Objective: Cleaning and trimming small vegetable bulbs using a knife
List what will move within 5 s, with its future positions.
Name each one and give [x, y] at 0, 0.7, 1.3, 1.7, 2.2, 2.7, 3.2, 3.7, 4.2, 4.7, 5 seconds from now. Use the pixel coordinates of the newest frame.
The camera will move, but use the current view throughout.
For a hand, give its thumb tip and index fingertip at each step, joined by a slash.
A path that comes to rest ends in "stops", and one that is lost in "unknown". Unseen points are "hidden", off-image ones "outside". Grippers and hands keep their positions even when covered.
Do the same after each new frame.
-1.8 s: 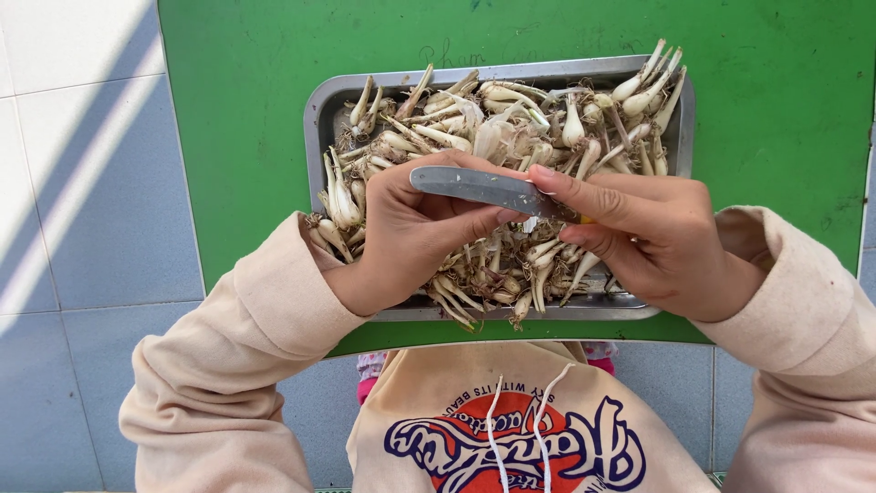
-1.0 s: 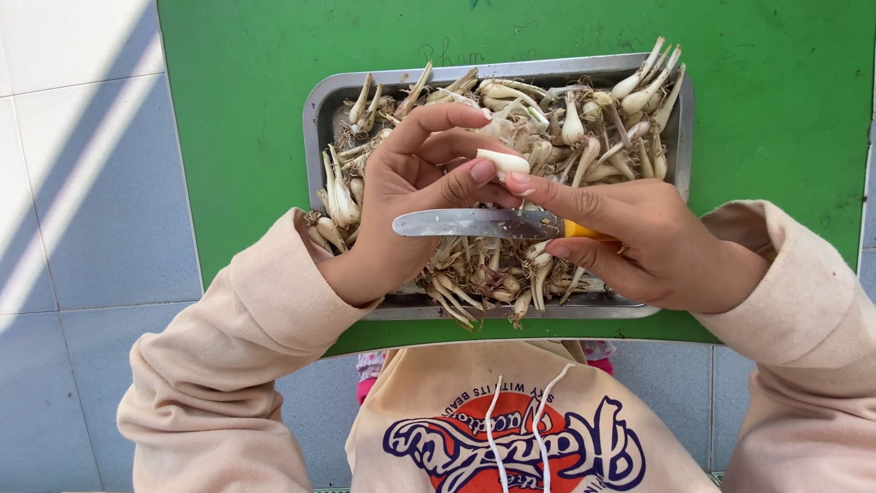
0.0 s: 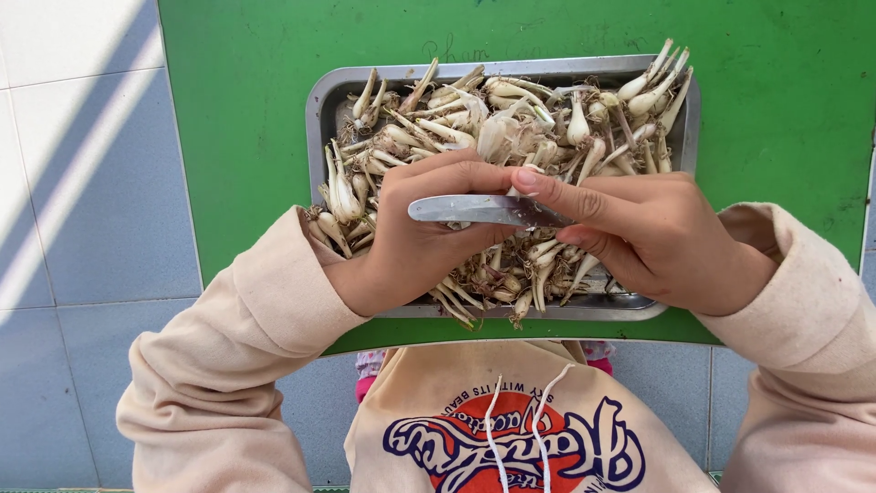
small knife with yellow handle: [517, 211] [566, 177] [519, 235] [524, 231] [522, 233] [525, 223] [532, 254] [527, 250] [521, 248] [515, 245] [514, 239]
peeled white bulb: [520, 183] [517, 198] [503, 190] [507, 194] [520, 205] [524, 215] [528, 225] [526, 223] stops
left hand: [529, 223]/[522, 186] [531, 220]/[528, 187] [510, 209]/[529, 156] [513, 208]/[529, 168] [515, 213]/[545, 204] [530, 233]/[560, 213] [517, 233]/[552, 216] [521, 228]/[557, 215] [526, 227]/[556, 220] [529, 228]/[562, 222] [535, 233]/[564, 216]
right hand: [566, 228]/[531, 180] [602, 219]/[582, 148] [569, 250]/[537, 207] [571, 252]/[547, 178] [581, 248]/[541, 195] [584, 249]/[551, 207] [588, 267]/[544, 211] [580, 262]/[540, 216] [566, 263]/[537, 213] [558, 266]/[541, 211] [558, 262]/[544, 208]

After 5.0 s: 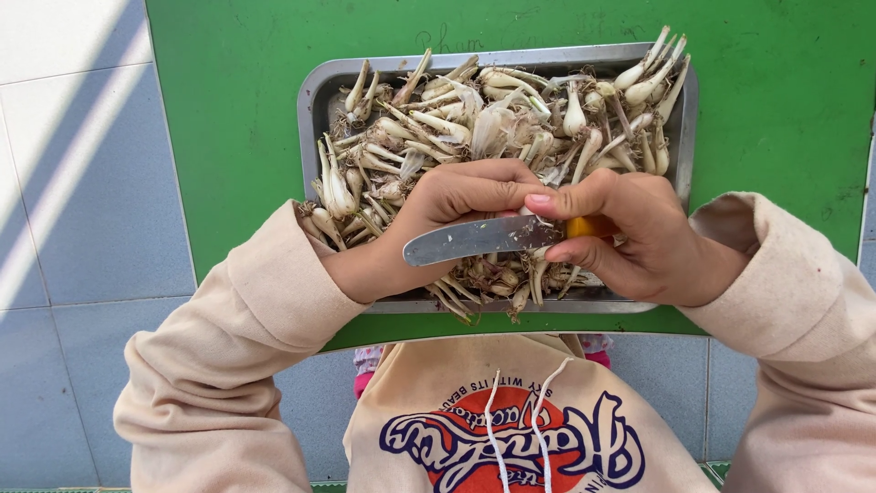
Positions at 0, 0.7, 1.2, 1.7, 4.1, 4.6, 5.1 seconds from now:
small knife with yellow handle: [512, 233] [522, 234] [559, 205] [521, 230] hidden hidden [794, 111]
left hand: [534, 226]/[563, 209] [537, 238]/[564, 217] [525, 210]/[558, 204] [506, 205]/[553, 198] [449, 190]/[456, 183] [427, 175]/[455, 125] [264, 200]/[256, 173]
right hand: [556, 256]/[542, 201] [581, 261]/[554, 209] [616, 243]/[612, 189] [574, 250]/[546, 188] unknown

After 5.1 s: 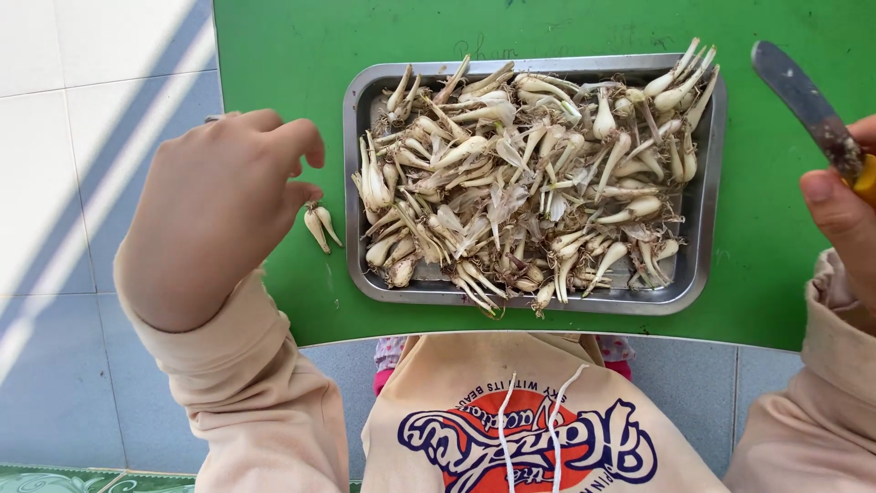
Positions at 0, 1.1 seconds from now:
small knife with yellow handle: [821, 120] [602, 200]
untrimmed double bulb with roots: [320, 225] [564, 218]
left hand: [310, 190]/[305, 165] [565, 244]/[586, 196]
right hand: [807, 173]/[831, 145] [564, 242]/[569, 206]

